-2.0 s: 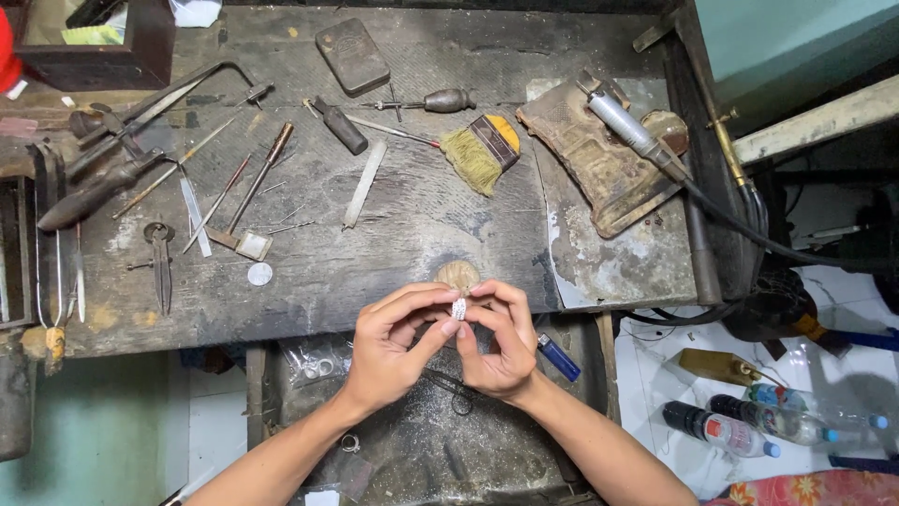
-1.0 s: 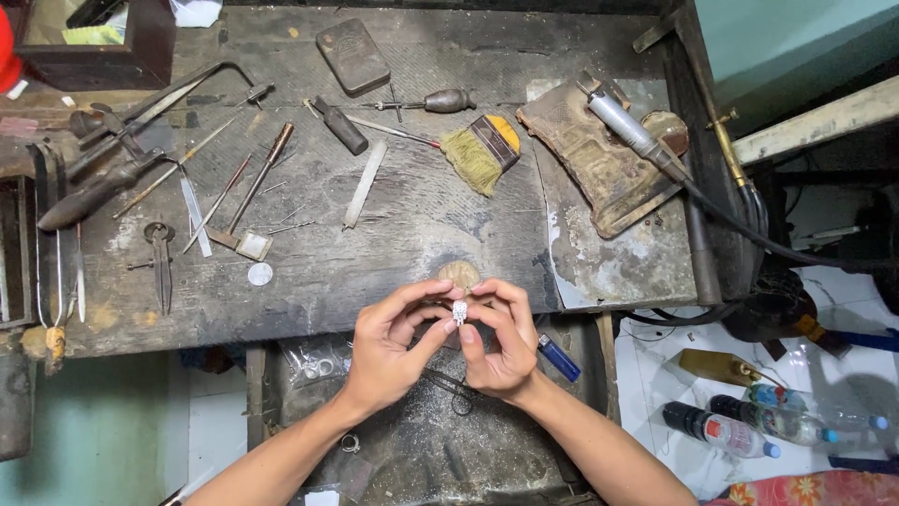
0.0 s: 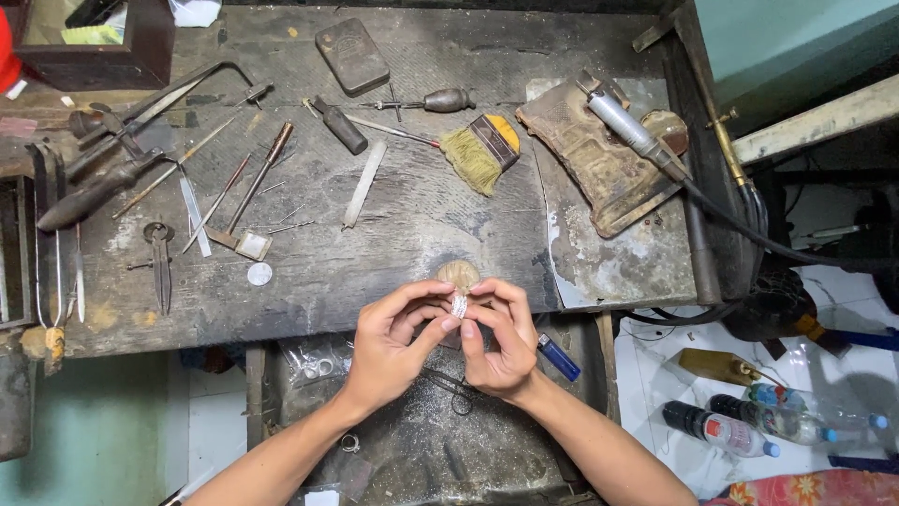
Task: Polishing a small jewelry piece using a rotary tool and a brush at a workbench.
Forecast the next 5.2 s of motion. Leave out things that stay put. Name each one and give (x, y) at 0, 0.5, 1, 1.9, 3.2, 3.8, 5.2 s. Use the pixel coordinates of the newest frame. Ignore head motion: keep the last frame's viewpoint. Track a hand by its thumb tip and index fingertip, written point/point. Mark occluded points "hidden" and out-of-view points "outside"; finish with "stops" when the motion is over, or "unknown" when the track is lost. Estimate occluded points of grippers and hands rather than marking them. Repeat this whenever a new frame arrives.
small silver ring: (459, 306) (458, 304) (458, 306) (433, 275) (463, 263) stops
silver rotary tool handpiece: (627, 126) (627, 126) (627, 126) (627, 126) (583, 262) (551, 273) (549, 271)
left hand: (457, 319)/(451, 288) (457, 317)/(454, 289) (457, 316)/(456, 292) (429, 286)/(433, 262) (453, 269)/(463, 258) stops
right hand: (469, 319)/(462, 313) (467, 320)/(463, 314) (466, 320)/(461, 316) (560, 224)/(573, 218) (596, 254)/(625, 257) (532, 271)/(569, 256) (525, 266)/(564, 260)

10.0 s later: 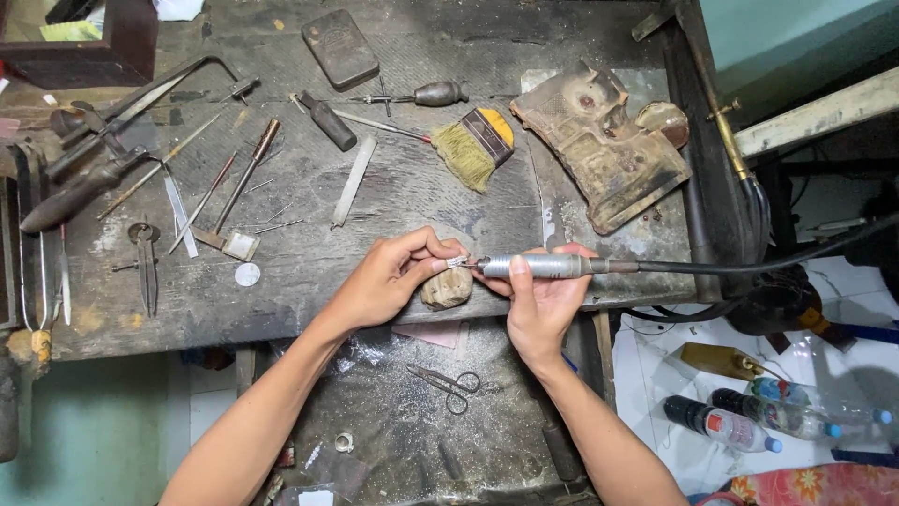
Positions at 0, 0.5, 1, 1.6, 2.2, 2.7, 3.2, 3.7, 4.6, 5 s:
left hand: (444, 263)/(448, 264) (444, 262)/(447, 263) (444, 263)/(447, 263) (447, 263)/(452, 260) (449, 262)/(450, 261) (448, 263)/(449, 261) (448, 263)/(450, 261) (446, 261)/(459, 247) (449, 264)/(451, 263) (448, 263)/(450, 261)

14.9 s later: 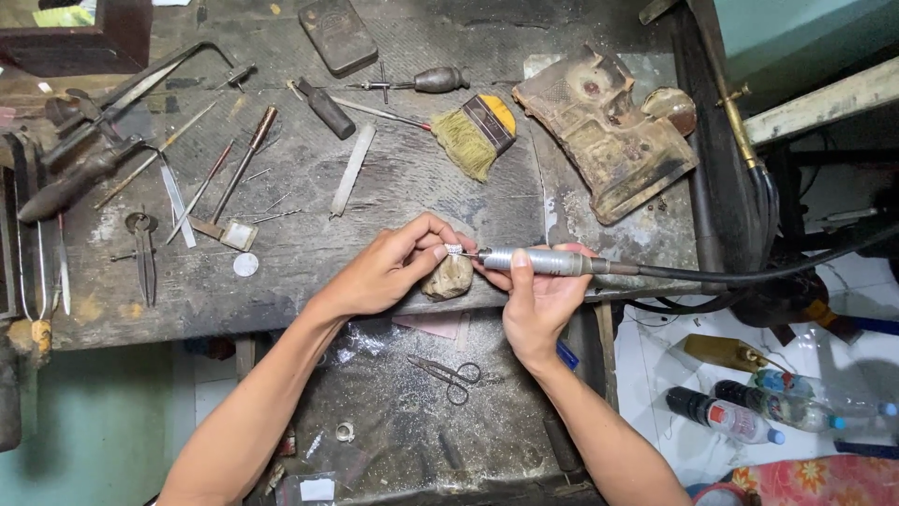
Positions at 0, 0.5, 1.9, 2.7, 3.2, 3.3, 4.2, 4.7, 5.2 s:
small silver ring: (454, 249) (454, 249) (453, 250) (452, 249) (452, 249) (451, 249) (439, 236) (445, 239) (452, 240)
silver rotary tool handpiece: (541, 261) (541, 262) (541, 264) (542, 261) (549, 262) (550, 261) (540, 243) (538, 247) (538, 254)
left hand: (444, 253)/(459, 251) (444, 253)/(458, 252) (442, 248)/(458, 247) (441, 248)/(460, 246) (440, 249)/(471, 238) (441, 251)/(469, 241) (443, 250)/(446, 222) (443, 254)/(446, 224) (451, 257)/(456, 225)
right hand: (520, 252)/(557, 246) (524, 252)/(559, 246) (522, 253)/(560, 248) (524, 251)/(558, 246) (536, 255)/(568, 247) (539, 256)/(569, 247) (514, 238)/(560, 220) (508, 244)/(556, 228) (513, 249)/(559, 234)

